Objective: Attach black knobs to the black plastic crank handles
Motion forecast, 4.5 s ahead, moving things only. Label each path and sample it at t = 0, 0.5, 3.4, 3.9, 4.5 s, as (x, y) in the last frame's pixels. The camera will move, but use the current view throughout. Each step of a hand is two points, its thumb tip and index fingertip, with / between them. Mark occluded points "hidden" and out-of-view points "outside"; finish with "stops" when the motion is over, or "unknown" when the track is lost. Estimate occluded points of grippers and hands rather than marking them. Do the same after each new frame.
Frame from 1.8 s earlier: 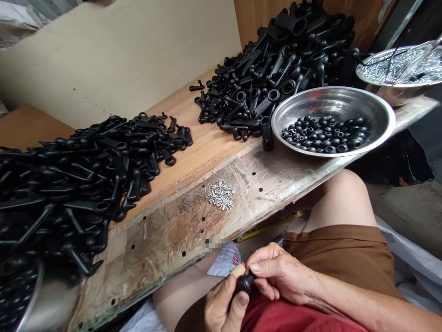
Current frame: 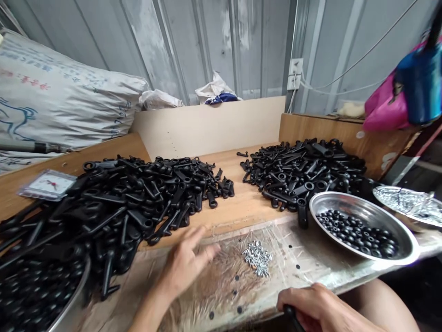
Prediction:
left hand: (210, 254)/(206, 234) (170, 232)/(171, 222) unknown

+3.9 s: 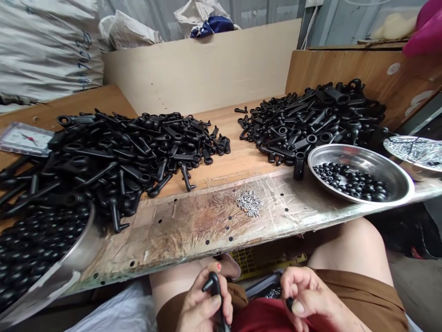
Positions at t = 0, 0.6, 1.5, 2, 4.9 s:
black plastic crank handle: (217, 299) (231, 312) (253, 289) (261, 292) hidden
small round black knob: (290, 303) (272, 320) (268, 281) (270, 282) hidden
left hand: (220, 296)/(219, 272) (239, 318)/(247, 302) (260, 299)/(253, 271) (255, 302)/(255, 274) unknown
right hand: (293, 313)/(287, 303) (274, 330)/(265, 318) (270, 272)/(262, 279) (274, 275)/(267, 287) (223, 155)/(227, 152)

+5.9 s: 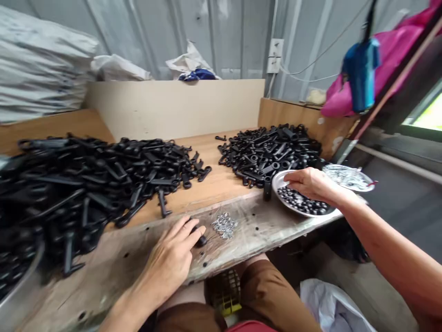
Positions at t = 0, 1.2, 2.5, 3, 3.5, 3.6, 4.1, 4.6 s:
black plastic crank handle: (198, 236) (217, 297) hidden (224, 300) (226, 309) (222, 308) (234, 322) (239, 310)
small round black knob: hidden (265, 240) (234, 279) (236, 281) (229, 282) (228, 282) (234, 296) (236, 291)
left hand: (184, 243)/(202, 228) (216, 279)/(224, 262) unknown
right hand: (289, 187)/(282, 188) (267, 247)/(261, 235) (237, 272)/(229, 282) (237, 273)/(227, 285) (235, 284)/(222, 296) (236, 307)/(217, 291) outside/(230, 316) (231, 330)/(231, 302)

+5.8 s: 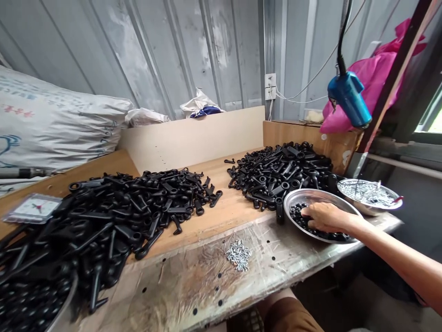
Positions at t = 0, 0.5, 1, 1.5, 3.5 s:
small round black knob: hidden hidden (257, 288) (257, 301) (257, 313)
right hand: (313, 221)/(307, 223) (322, 224)/(316, 230) (259, 287)/(250, 288) (261, 298)/(249, 299) (255, 298)/(257, 328)

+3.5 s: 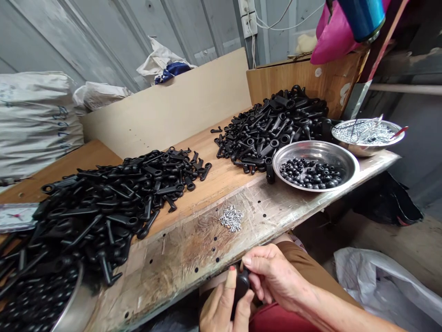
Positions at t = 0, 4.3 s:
right hand: (241, 256)/(247, 276) (292, 266)/(277, 253)

